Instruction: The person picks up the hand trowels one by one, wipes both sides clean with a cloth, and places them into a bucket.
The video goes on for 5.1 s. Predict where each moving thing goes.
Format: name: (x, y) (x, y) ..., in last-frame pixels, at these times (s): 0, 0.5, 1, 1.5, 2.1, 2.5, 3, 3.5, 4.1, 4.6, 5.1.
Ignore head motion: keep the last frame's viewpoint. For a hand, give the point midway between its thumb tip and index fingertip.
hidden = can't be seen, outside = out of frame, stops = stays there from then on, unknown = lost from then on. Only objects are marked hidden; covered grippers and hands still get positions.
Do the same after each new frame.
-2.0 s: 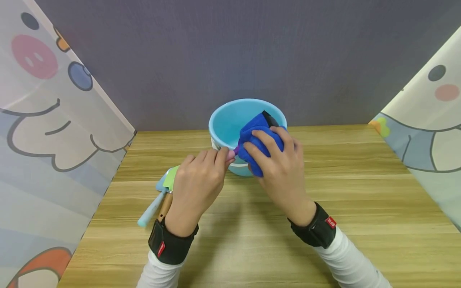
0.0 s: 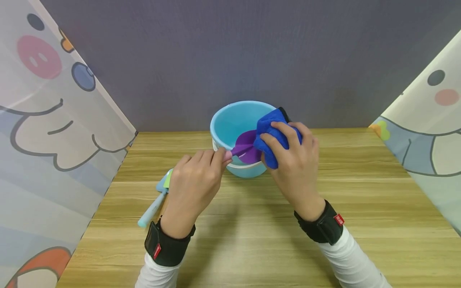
purple trowel with pink handle: (238, 150) (237, 150) (234, 149) (232, 149) (233, 149) (234, 150) (233, 149) (232, 148) (229, 147) (230, 149) (232, 154)
blue cloth: (275, 136) (279, 135) (282, 133) (286, 132) (289, 131) (290, 130) (291, 130) (294, 129) (297, 128) (294, 132) (259, 151)
right hand: (262, 144) (268, 140) (272, 137) (277, 134) (280, 133) (282, 132) (284, 131) (286, 129) (289, 128) (284, 135) (244, 163)

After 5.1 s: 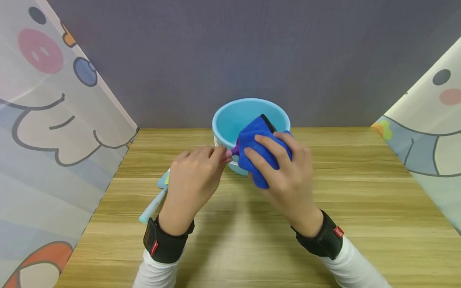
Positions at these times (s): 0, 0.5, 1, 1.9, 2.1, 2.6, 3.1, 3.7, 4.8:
blue cloth: (262, 149) (258, 148) (257, 148) (259, 147) (259, 147) (261, 146) (263, 144) (267, 142) (278, 138)
right hand: (247, 160) (243, 159) (243, 159) (244, 158) (244, 158) (247, 157) (248, 156) (253, 151) (266, 141)

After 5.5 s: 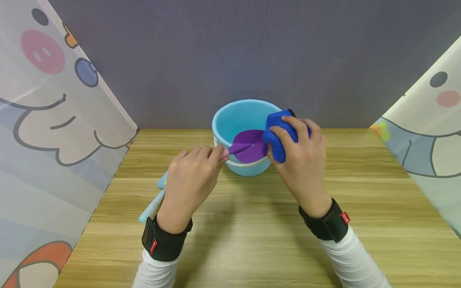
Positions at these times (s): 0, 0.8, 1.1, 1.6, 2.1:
purple trowel with pink handle: (235, 149) (234, 147) (234, 142) (242, 123) (245, 142)
blue cloth: (282, 134) (288, 131) (297, 128) (311, 126) (309, 128)
left hand: (221, 155) (219, 157) (217, 151) (225, 130) (235, 133)
right hand: (274, 136) (280, 130) (289, 127) (304, 124) (301, 124)

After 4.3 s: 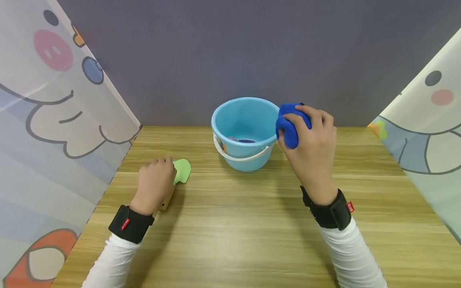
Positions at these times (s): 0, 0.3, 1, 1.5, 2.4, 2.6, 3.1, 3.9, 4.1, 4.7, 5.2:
blue cloth: (293, 124) (290, 125) (290, 127) (283, 128) (273, 124) (270, 120) (257, 124) (254, 126) (256, 126) (258, 125) (261, 123)
green trowel with wooden handle: (177, 180) (175, 181) (183, 179) (183, 160) (234, 126) (238, 122) (231, 122) (227, 122) stops
left hand: (162, 172) (169, 193) (175, 191) (176, 167) (227, 139) (234, 135) (232, 129) (229, 127) stops
right hand: (286, 122) (284, 123) (282, 125) (274, 128) (261, 130) (259, 127) (244, 134) (240, 139) (242, 139) (244, 136) (247, 133)

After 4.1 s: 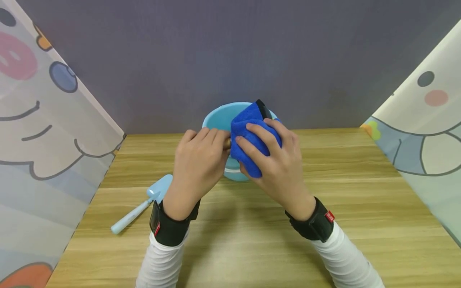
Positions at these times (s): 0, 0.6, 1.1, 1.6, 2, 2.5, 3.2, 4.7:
blue cloth: (254, 137) (257, 136) (260, 134) (263, 134) (265, 133) (269, 130) (274, 128) (288, 121)
green trowel with wooden handle: (228, 142) (231, 141) (229, 139) (229, 139) (228, 139) (227, 138) (225, 139) (222, 135)
right hand: (238, 152) (241, 149) (245, 145) (248, 144) (251, 142) (256, 137) (262, 136) (279, 122)

